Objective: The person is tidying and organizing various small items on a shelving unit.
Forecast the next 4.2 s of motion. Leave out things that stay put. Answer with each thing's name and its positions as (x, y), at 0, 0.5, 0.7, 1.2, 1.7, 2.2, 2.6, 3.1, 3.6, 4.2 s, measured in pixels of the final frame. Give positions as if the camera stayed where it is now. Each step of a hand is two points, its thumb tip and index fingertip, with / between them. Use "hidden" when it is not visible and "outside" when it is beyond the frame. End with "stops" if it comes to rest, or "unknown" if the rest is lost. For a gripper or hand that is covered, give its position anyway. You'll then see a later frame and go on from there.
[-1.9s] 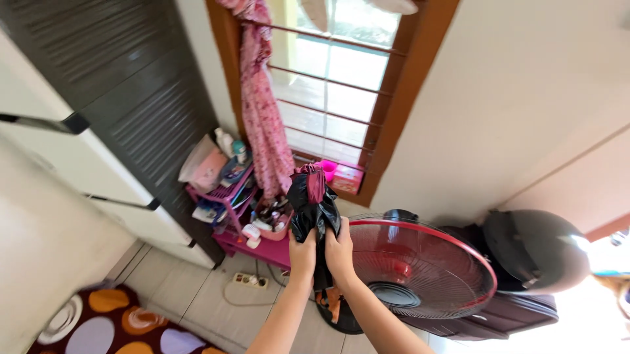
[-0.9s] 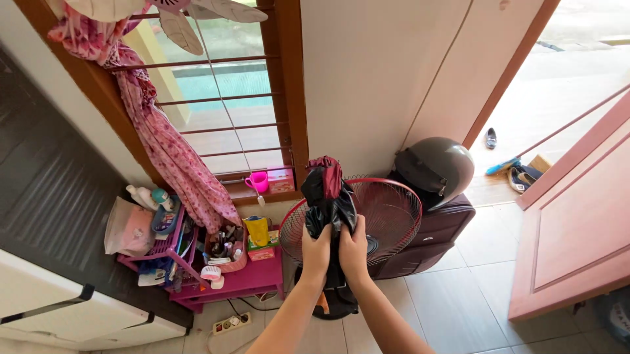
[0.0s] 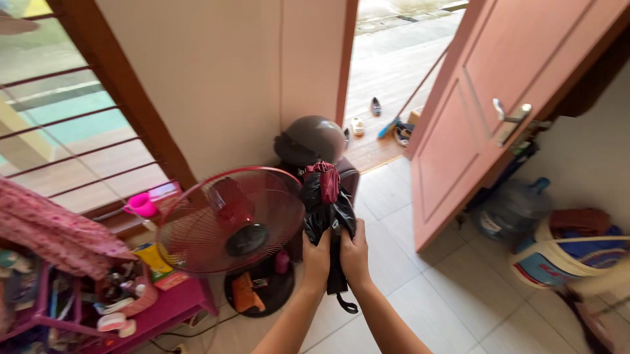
folded black and maroon umbrella: (327, 210) (431, 200) (467, 196) (545, 181) (602, 178) outside outside outside outside outside
left hand: (327, 227)/(323, 221) (431, 217)/(423, 211) (467, 215)/(458, 208) (542, 199)/(530, 191) (594, 191)/(580, 184) outside outside outside outside outside
right hand: (345, 225)/(345, 222) (448, 216)/(447, 217) (485, 213)/(484, 213) (562, 203)/(559, 203) (616, 200)/(617, 197) outside outside outside outside outside

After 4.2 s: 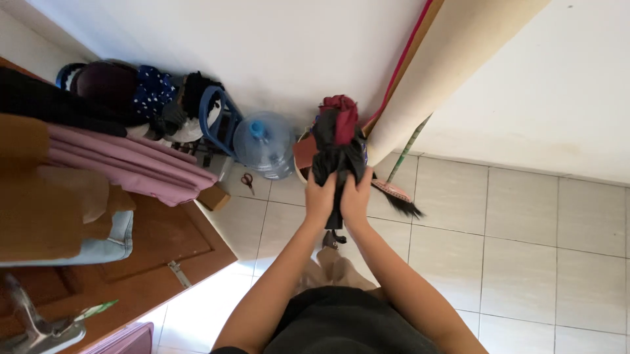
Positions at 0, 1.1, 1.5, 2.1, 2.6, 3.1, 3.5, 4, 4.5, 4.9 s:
folded black and maroon umbrella: (339, 152) (333, 130) (337, 127) (342, 129) (347, 139) (331, 128) (328, 132) (328, 135) (325, 132) (275, 167)
left hand: (335, 174)/(326, 162) (339, 162)/(335, 157) (345, 164)/(338, 154) (351, 171)/(348, 158) (353, 181)/(346, 169) (343, 175)/(336, 162) (340, 181)/(340, 163) (335, 181)/(334, 163) (335, 171)/(333, 154) (327, 176)/(325, 158)
right hand: (350, 173)/(355, 164) (352, 173)/(362, 161) (358, 172)/(372, 161) (362, 175)/(373, 163) (369, 177)/(376, 171) (355, 168)/(369, 153) (343, 174)/(345, 158) (338, 176)/(342, 158) stops

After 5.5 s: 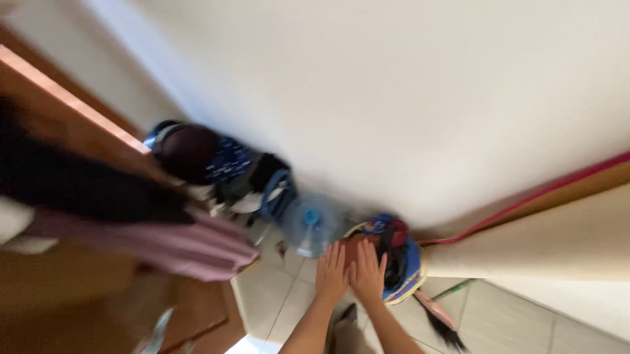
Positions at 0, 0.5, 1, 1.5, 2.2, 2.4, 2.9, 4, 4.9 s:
left hand: (348, 266)/(342, 243) (309, 233)/(298, 213) (251, 247)/(223, 237) (185, 339)/outside outside outside outside unknown
right hand: (352, 260)/(359, 240) (301, 234)/(296, 214) (262, 246)/(256, 222) (197, 322)/(174, 297) outside outside outside unknown

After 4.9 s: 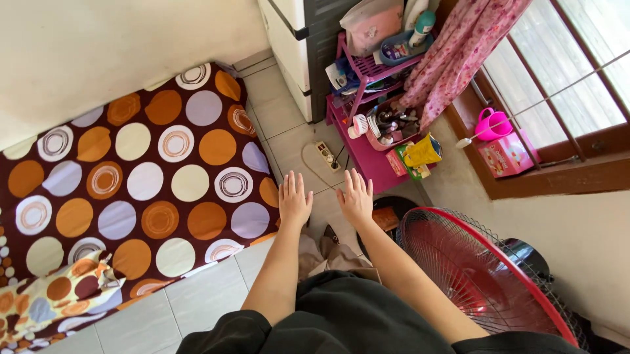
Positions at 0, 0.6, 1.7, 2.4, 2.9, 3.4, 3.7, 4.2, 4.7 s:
left hand: (311, 191)/(298, 173) (302, 142)/(292, 121) (305, 139)/(298, 118) (308, 136)/(301, 113) (318, 140)/(313, 117) stops
right hand: (337, 188)/(348, 169) (328, 146)/(341, 127) (329, 144)/(345, 126) (331, 138)/(347, 122) (328, 136)/(345, 118) (331, 134)/(347, 114) (329, 136)/(345, 116) (328, 134)/(345, 114) (325, 133)/(340, 114)

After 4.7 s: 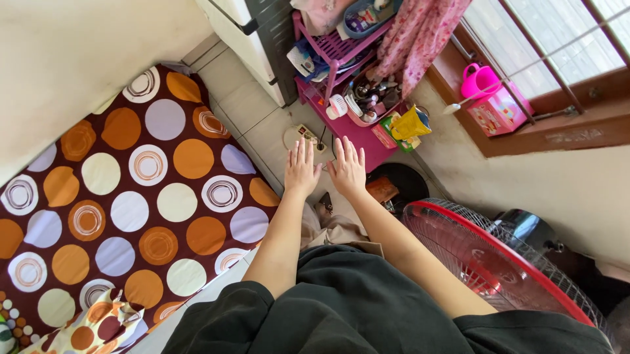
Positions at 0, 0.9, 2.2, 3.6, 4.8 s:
cream power strip with plugs: (311, 138) (311, 138) (311, 138) (302, 146) (301, 168)
left hand: (320, 164)/(310, 139) (297, 143)/(288, 118) (302, 144)/(295, 132) (290, 149)/(292, 130) (295, 180)/(286, 169)
right hand: (327, 162)/(339, 137) (307, 144)/(323, 123) (304, 142)/(316, 130) (310, 152)/(314, 139) (311, 159)/(313, 139)

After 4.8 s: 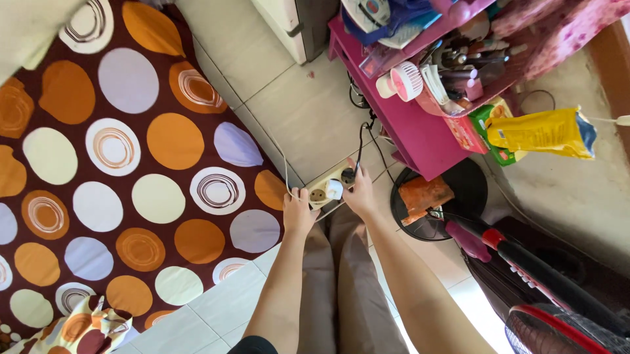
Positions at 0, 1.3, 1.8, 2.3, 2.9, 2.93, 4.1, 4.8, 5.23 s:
cream power strip with plugs: (326, 187) (321, 164) (301, 160) (303, 158) (301, 156) (301, 155) (307, 165) (354, 197) (442, 185)
left hand: (318, 210)/(307, 195) (312, 186)/(301, 165) (295, 179)/(281, 163) (298, 175)/(286, 159) (300, 174)/(288, 160) (300, 174)/(288, 160) (302, 182)/(291, 165) (341, 220)/(327, 194) (406, 209)/(394, 178)
right hand: (343, 188)/(349, 159) (347, 159)/(349, 137) (324, 153)/(316, 131) (338, 147)/(337, 131) (354, 122)/(360, 111) (354, 122)/(359, 110) (326, 151)/(330, 139) (391, 197)/(399, 181) (439, 199)/(482, 192)

